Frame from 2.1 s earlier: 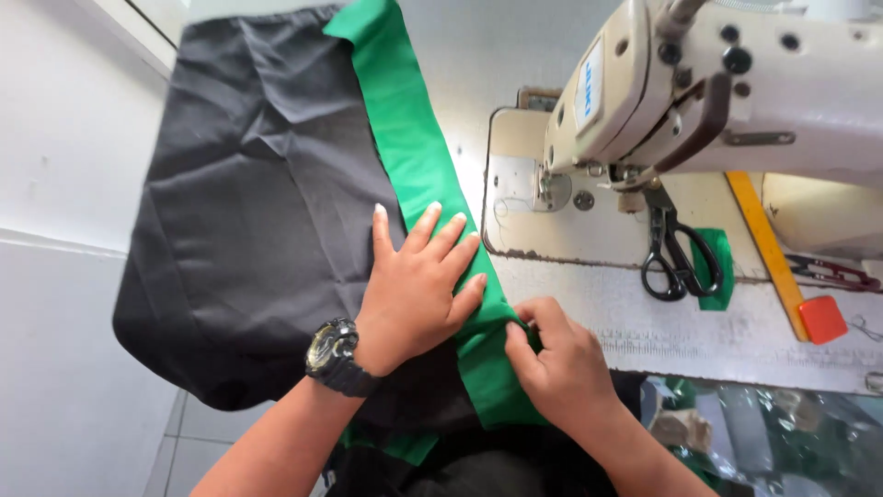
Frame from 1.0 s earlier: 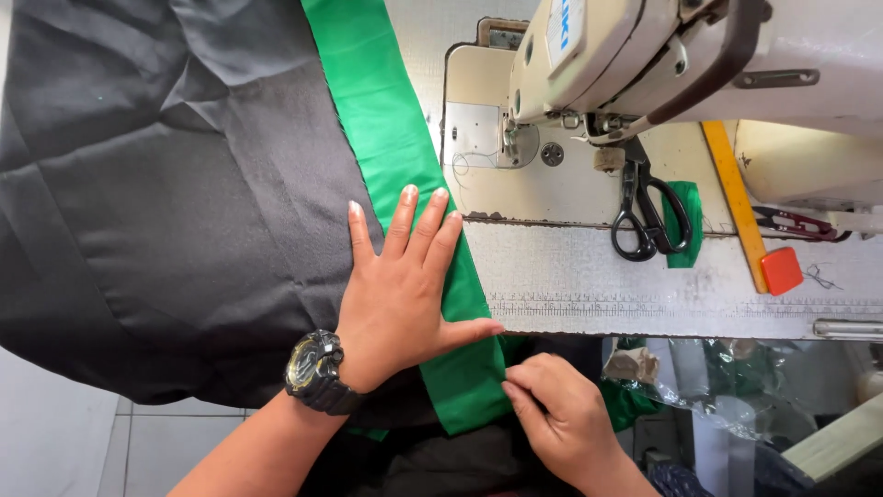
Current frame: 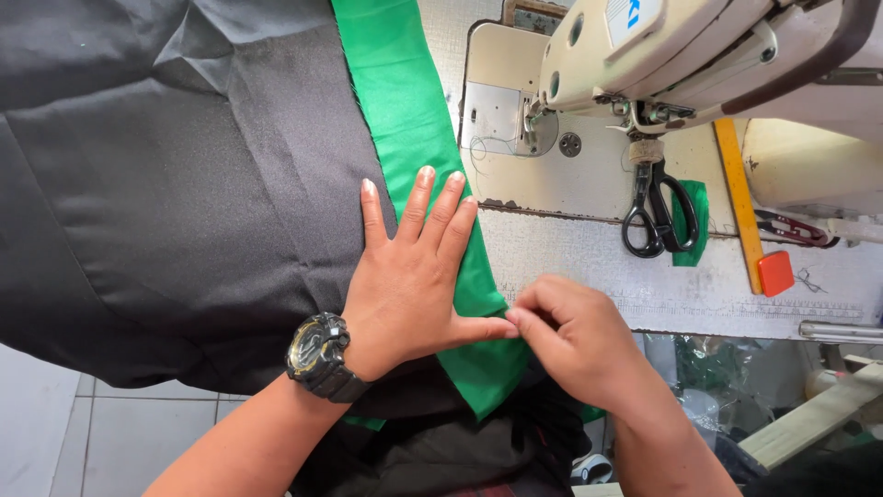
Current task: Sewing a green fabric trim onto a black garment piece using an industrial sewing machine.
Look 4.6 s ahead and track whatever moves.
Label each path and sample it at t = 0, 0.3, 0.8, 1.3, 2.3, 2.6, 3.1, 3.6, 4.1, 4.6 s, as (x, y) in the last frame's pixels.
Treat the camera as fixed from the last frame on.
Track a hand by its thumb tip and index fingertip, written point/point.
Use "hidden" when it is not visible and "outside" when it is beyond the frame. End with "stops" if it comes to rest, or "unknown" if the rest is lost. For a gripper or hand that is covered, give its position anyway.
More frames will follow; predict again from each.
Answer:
left hand: (514, 332)/(472, 200) (503, 328)/(471, 200) (499, 332)/(471, 200) (501, 330)/(471, 199) (504, 325)/(472, 200) (504, 326)/(471, 200) (502, 326)/(471, 201) (472, 306)/(434, 313) (463, 324)/(442, 315) (480, 336)/(459, 329)
right hand: (519, 308)/(525, 323) (509, 312)/(518, 317) (508, 304)/(515, 313) (506, 307)/(514, 314) (514, 306)/(512, 309) (515, 306)/(513, 311) (513, 303)/(514, 309) (513, 329)/(519, 328) (446, 424)/(439, 392) (455, 380)/(446, 372)

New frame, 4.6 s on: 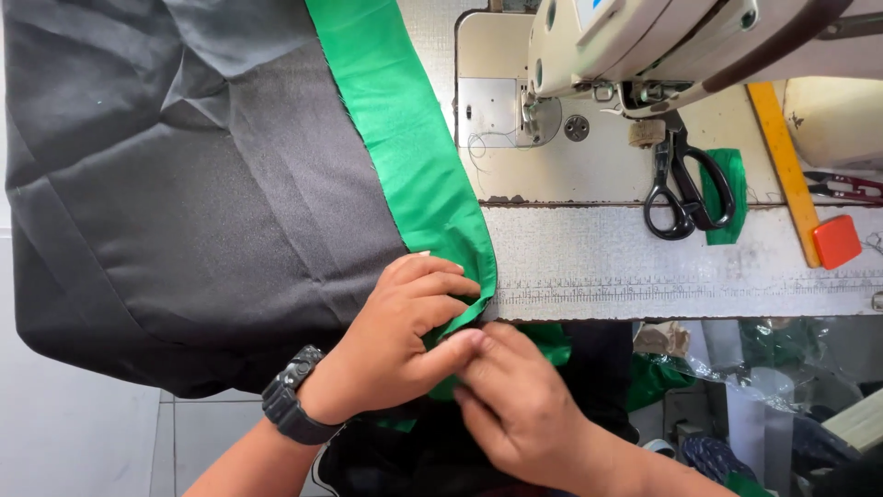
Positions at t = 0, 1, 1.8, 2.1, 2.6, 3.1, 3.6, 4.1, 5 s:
black garment with green trim: (276, 221) (261, 223) (254, 228) (249, 229) (250, 215) (256, 216) (268, 218) (279, 213) (327, 227)
left hand: (482, 337)/(463, 331) (447, 292)/(447, 242) (443, 282)/(452, 286) (439, 280)/(447, 286) (440, 286)/(445, 295) (456, 308)/(447, 314) (456, 305)/(454, 305) (398, 287)/(417, 283) (324, 207)/(329, 226)
right hand: (459, 384)/(451, 375) (467, 266)/(463, 259) (454, 264)/(457, 269) (483, 254)/(484, 267) (456, 303)/(466, 305) (472, 260)/(466, 264) (471, 294)/(476, 288) (503, 288)/(491, 284) (589, 254)/(584, 257)

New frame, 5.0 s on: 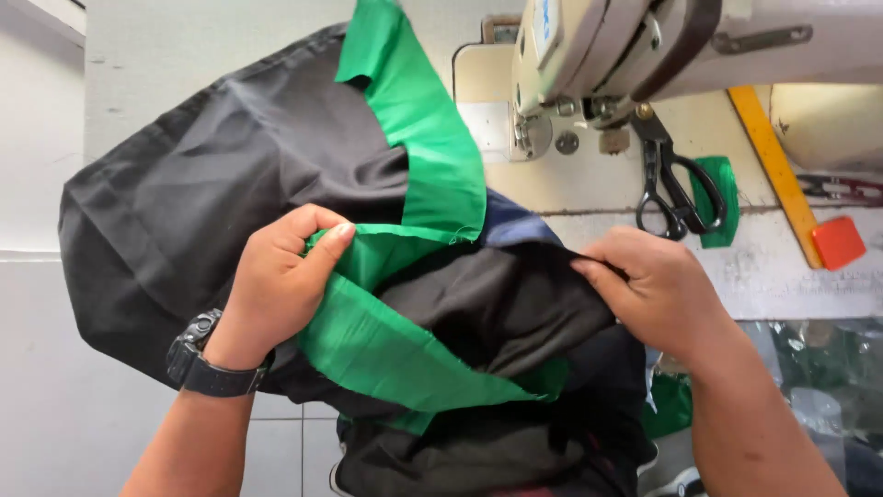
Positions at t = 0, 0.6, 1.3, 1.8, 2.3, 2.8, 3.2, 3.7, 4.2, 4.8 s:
black garment with green trim: (345, 248) (362, 264) (373, 264) (386, 265) (448, 292) (453, 292) (449, 323) (482, 367) (451, 325) (469, 351)
black tailor's scissors: (668, 181) (668, 181) (668, 181) (668, 181) (695, 170) stops
left hand: (343, 231)/(347, 248) (370, 259)/(367, 268) (527, 293)/(502, 264) (545, 289)/(525, 312) (405, 258)/(384, 224) (454, 248)/(434, 222) (521, 263)/(494, 257) (408, 310)/(403, 334) (385, 258)/(371, 236) (501, 255)/(463, 270)
right hand: (583, 271)/(580, 274) (534, 251)/(555, 217) (580, 254)/(569, 246) (558, 289)/(551, 273) (604, 265)/(603, 259) (554, 219)/(572, 190) (551, 257)/(540, 247) (621, 283)/(627, 273) (524, 254)/(553, 213) (529, 294)/(528, 289)

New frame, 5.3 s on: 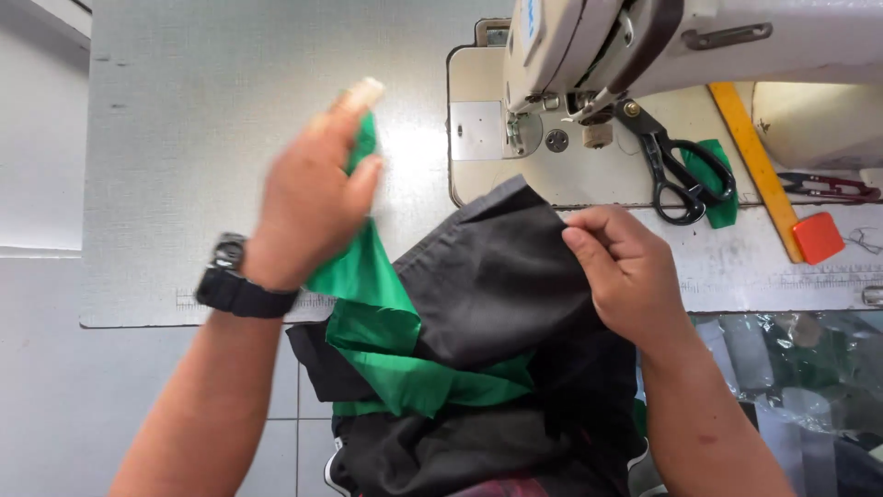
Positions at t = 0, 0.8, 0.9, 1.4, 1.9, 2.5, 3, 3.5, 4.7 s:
black garment with green trim: (462, 318) (415, 311) (425, 314) (410, 319) (411, 313) (398, 309) (403, 302) (410, 296) (378, 293)
left hand: (377, 171)/(377, 105) (286, 108)/(281, 122) (303, 123)/(299, 136) (321, 140)/(305, 147) (322, 136)/(311, 154) (313, 135)/(304, 150) (305, 128)/(299, 145) (308, 121)/(308, 139) (230, 87)/(222, 100)
right hand: (571, 240)/(567, 242) (584, 322)/(579, 323) (621, 311)/(609, 309) (485, 233)/(498, 220) (666, 237)/(665, 262) (405, 193)/(408, 141) (709, 275)/(679, 304) (461, 197)/(473, 189) (843, 312)/(834, 320)

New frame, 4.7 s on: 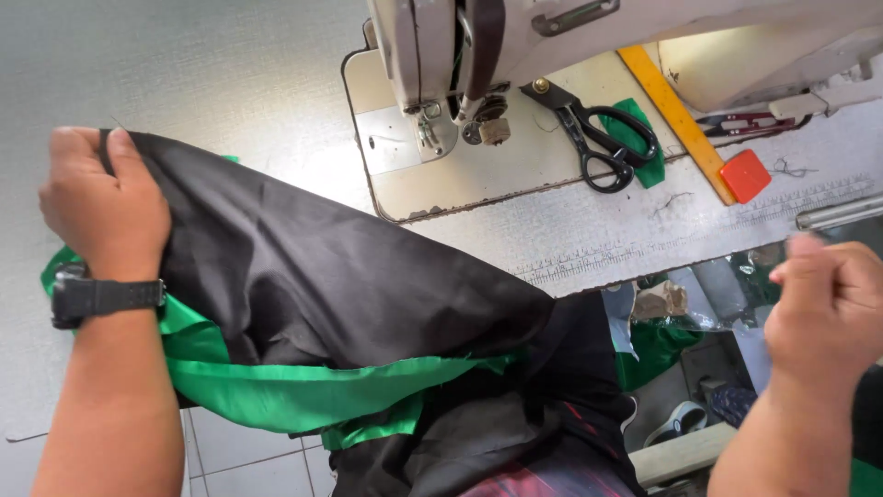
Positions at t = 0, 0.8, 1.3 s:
black garment with green trim: (338, 318) (322, 304) (391, 317)
left hand: (117, 138)/(111, 155) (84, 41)/(69, 79) (375, 163)/(357, 162)
right hand: (785, 250)/(778, 260) (553, 308)/(558, 295) (579, 358)/(576, 340)

